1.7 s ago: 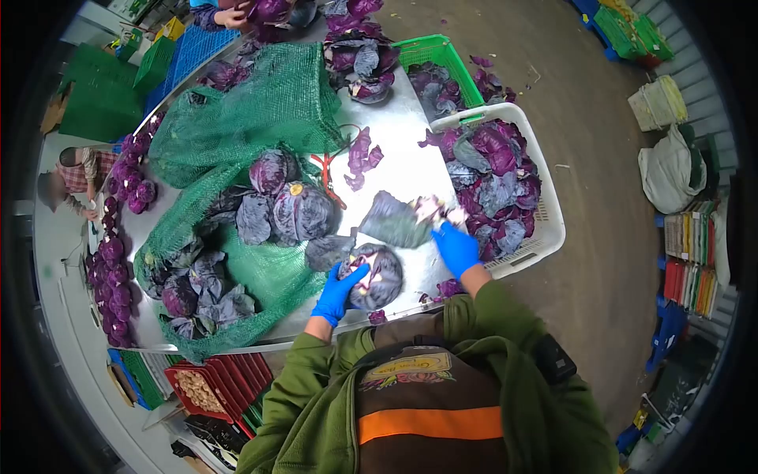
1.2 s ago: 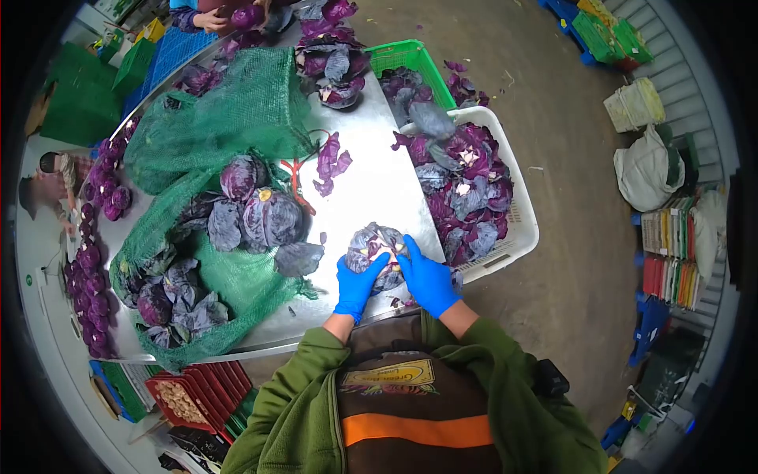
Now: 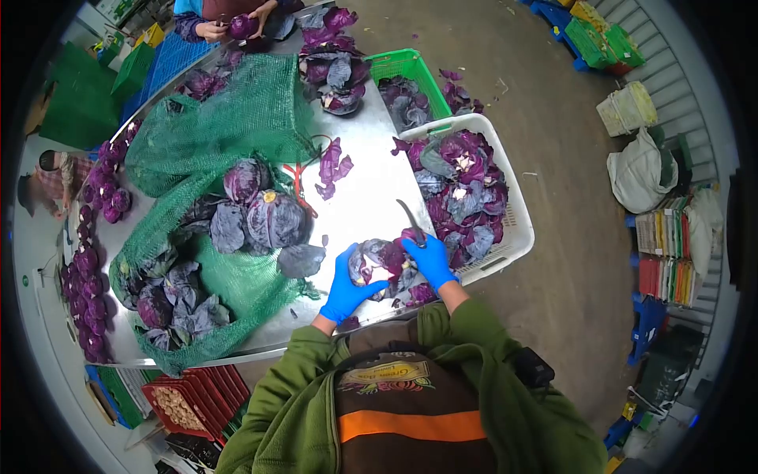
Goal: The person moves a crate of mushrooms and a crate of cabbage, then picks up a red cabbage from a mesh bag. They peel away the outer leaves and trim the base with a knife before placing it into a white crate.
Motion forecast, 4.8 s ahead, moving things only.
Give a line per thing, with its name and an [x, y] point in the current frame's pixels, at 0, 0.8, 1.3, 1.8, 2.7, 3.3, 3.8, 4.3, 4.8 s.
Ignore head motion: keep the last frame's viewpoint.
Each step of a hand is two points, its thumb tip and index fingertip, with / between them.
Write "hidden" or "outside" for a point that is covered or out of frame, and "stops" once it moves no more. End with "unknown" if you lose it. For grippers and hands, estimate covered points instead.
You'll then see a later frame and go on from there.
curved trimming knife: [411, 220] [384, 250] [373, 240] [396, 213] [388, 240] [413, 212] [385, 249] [390, 235] [401, 235]
left hand: [385, 286]/[355, 249] [372, 255]/[342, 243] [382, 256]/[355, 237] [381, 269]/[346, 237] [386, 265]/[344, 240] [377, 267]/[340, 243] [372, 246]/[349, 233] [373, 247]/[349, 236] [390, 250]/[356, 235]
right hand: [406, 240]/[410, 238] [400, 260]/[400, 241] [391, 259]/[394, 235] [397, 238]/[404, 229] [398, 248]/[403, 231] [403, 215]/[412, 204] [396, 266]/[402, 244] [396, 248]/[402, 232] [398, 240]/[407, 232]

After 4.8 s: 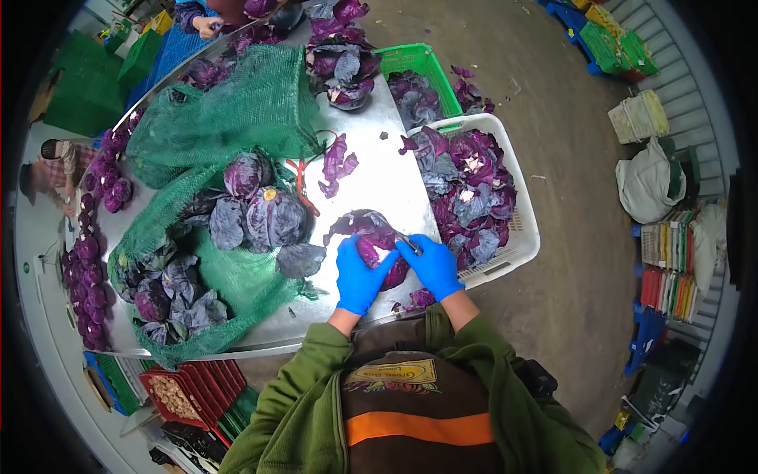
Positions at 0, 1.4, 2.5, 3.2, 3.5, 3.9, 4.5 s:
red cabbage: [380, 258] [386, 248] [348, 273] [346, 274] [350, 274] [366, 271] [372, 247]
curved trimming knife: [405, 239] hidden [384, 241] [377, 235] [387, 244] [397, 247] [411, 244]
left hand: [393, 256]/[358, 237] [404, 271]/[364, 227] [355, 275]/[330, 257] [345, 277]/[329, 256] [344, 278]/[339, 258] [343, 265]/[355, 256] [385, 277]/[346, 228]
right hand: [401, 245]/[412, 236] [395, 256]/[403, 226] [377, 278]/[388, 255] [376, 265]/[385, 246] [375, 276]/[382, 260] [400, 250]/[410, 240] [408, 247]/[407, 231]

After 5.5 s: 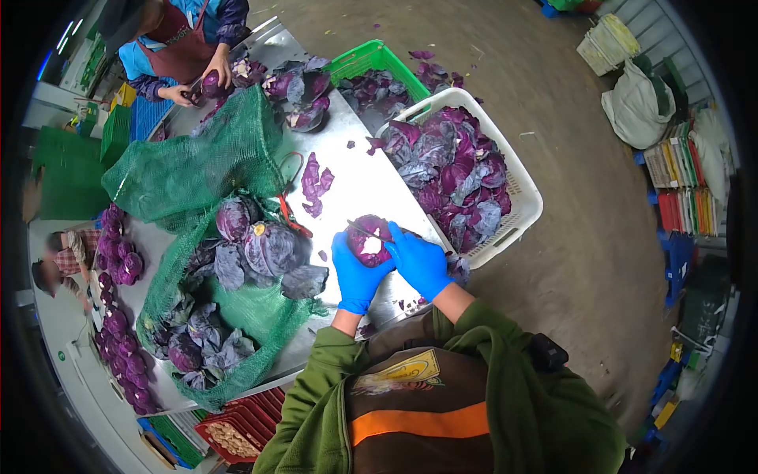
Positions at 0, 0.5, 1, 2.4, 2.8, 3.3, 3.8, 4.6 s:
red cabbage: [370, 241] [375, 234] [373, 246] [371, 259] [369, 256] [373, 255] stops
curved trimming knife: [370, 231] [384, 222] [397, 204] [396, 261] [407, 257] [377, 225] [410, 205] [399, 249]
left hand: [396, 260]/[349, 230] [402, 252]/[360, 221] [393, 267]/[347, 236] [385, 272]/[343, 240] [385, 266]/[342, 239] [396, 270]/[352, 238] [381, 276]/[344, 238] [388, 272]/[354, 231]
right hand: [388, 247]/[395, 224] [395, 235]/[400, 218] [391, 225]/[406, 212] [417, 274]/[421, 271] [410, 267]/[416, 266] [391, 243]/[395, 239] [416, 227]/[418, 216] [410, 264]/[410, 244]

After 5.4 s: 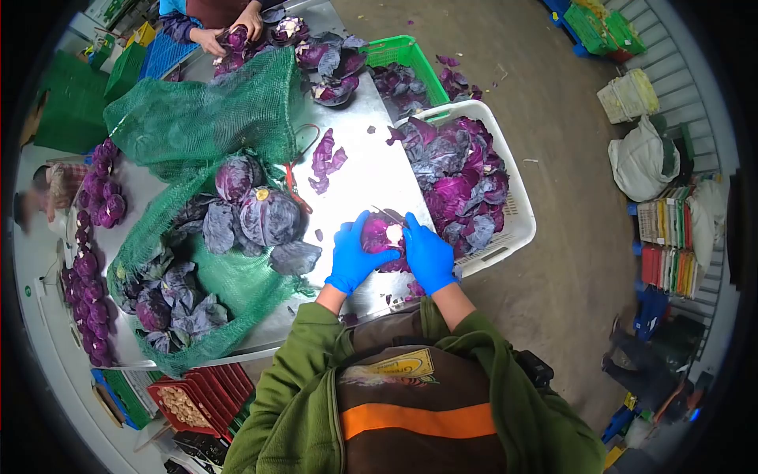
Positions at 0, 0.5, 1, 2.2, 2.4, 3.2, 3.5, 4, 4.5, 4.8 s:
red cabbage: [384, 242] [386, 262] [356, 247] [363, 243] [360, 249] [357, 244] [356, 245] [363, 254] [370, 264] [369, 263]
curved trimming knife: [392, 218] [429, 226] [423, 205] [429, 220] [420, 226] [373, 258] [374, 245] [374, 226] [382, 223] [384, 224]
left hand: [394, 258]/[364, 214] [382, 283]/[344, 253] [372, 262]/[340, 233] [388, 264]/[333, 227] [375, 279]/[330, 232] [382, 266]/[340, 225] [382, 267]/[338, 228] [382, 274]/[345, 234] [382, 283]/[360, 241] [381, 284]/[360, 241]
right hand: [411, 229]/[417, 214] [416, 253]/[417, 238] [417, 229]/[426, 220] [423, 242]/[427, 234] [385, 241]/[388, 231] [394, 267]/[395, 264] [417, 242]/[419, 240] [376, 257]/[384, 238] [376, 251]/[389, 248] [386, 246]/[394, 243]

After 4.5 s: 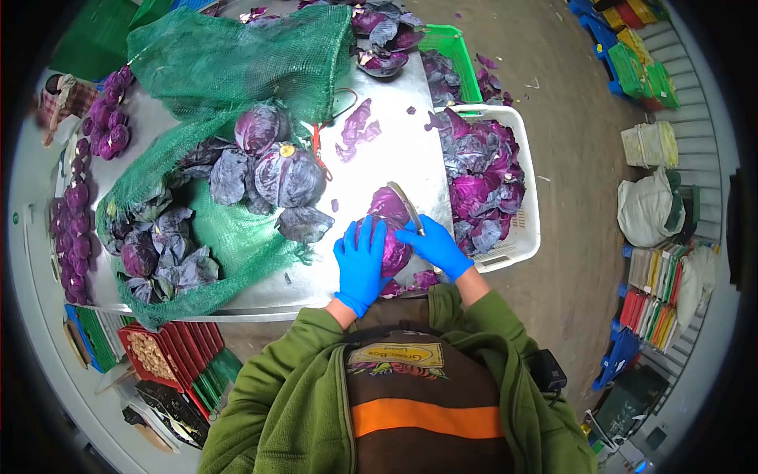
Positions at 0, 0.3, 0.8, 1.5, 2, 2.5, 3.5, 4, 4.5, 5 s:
red cabbage: [386, 246] [385, 246] [377, 236] [365, 247] [354, 238] [361, 229] [373, 230] [396, 226] [397, 239] [342, 245]
curved trimming knife: [407, 207] [408, 209] [411, 199] [375, 225] [407, 201] [400, 200] [395, 212] [400, 196] [451, 203] [448, 207]
left hand: [393, 269]/[382, 222] [392, 269]/[382, 221] [385, 262]/[359, 211] [382, 273]/[344, 224] [372, 259]/[330, 227] [381, 257]/[335, 208] [395, 251]/[357, 211] [407, 254]/[376, 209] [407, 261]/[380, 217] [344, 252]/[327, 224]
right hand: [396, 235]/[407, 235] [406, 232]/[413, 230] [412, 215]/[417, 206] [383, 239]/[386, 229] [392, 225]/[396, 216] [383, 231]/[391, 212] [392, 218]/[399, 210] [392, 230]/[413, 201] [438, 208]/[440, 215] [423, 229]/[443, 212]

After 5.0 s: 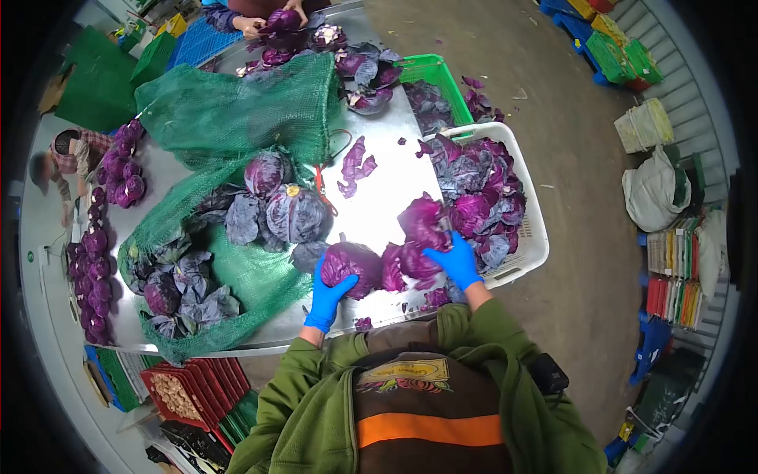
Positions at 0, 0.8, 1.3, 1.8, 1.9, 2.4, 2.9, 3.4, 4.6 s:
red cabbage: [351, 270] [332, 274] [115, 334] [118, 329] [101, 334] stops
curved trimming knife: [448, 225] [434, 240] [379, 280] [286, 249] [271, 230] [244, 232] [420, 262] [410, 267] [423, 247]
red cabbage with gray-blue leaves: [245, 218] [245, 218] [245, 218] [245, 218] [245, 218] [242, 247] [377, 264] [376, 265] [387, 263]
left hand: [354, 277]/[337, 255] [294, 271]/[335, 255] [112, 350]/[113, 325] [116, 327]/[117, 318] [107, 301]/[110, 289] [222, 250]/[241, 241] [380, 286]/[359, 249] [390, 268]/[359, 242] [394, 279]/[368, 251]
right hand: [427, 249]/[444, 231] [423, 265]/[426, 250] [369, 277]/[373, 266] [274, 273]/[282, 264] [258, 255]/[271, 242] [238, 264]/[251, 231] [408, 283]/[417, 278] [410, 273]/[416, 270] [408, 252]/[418, 248]

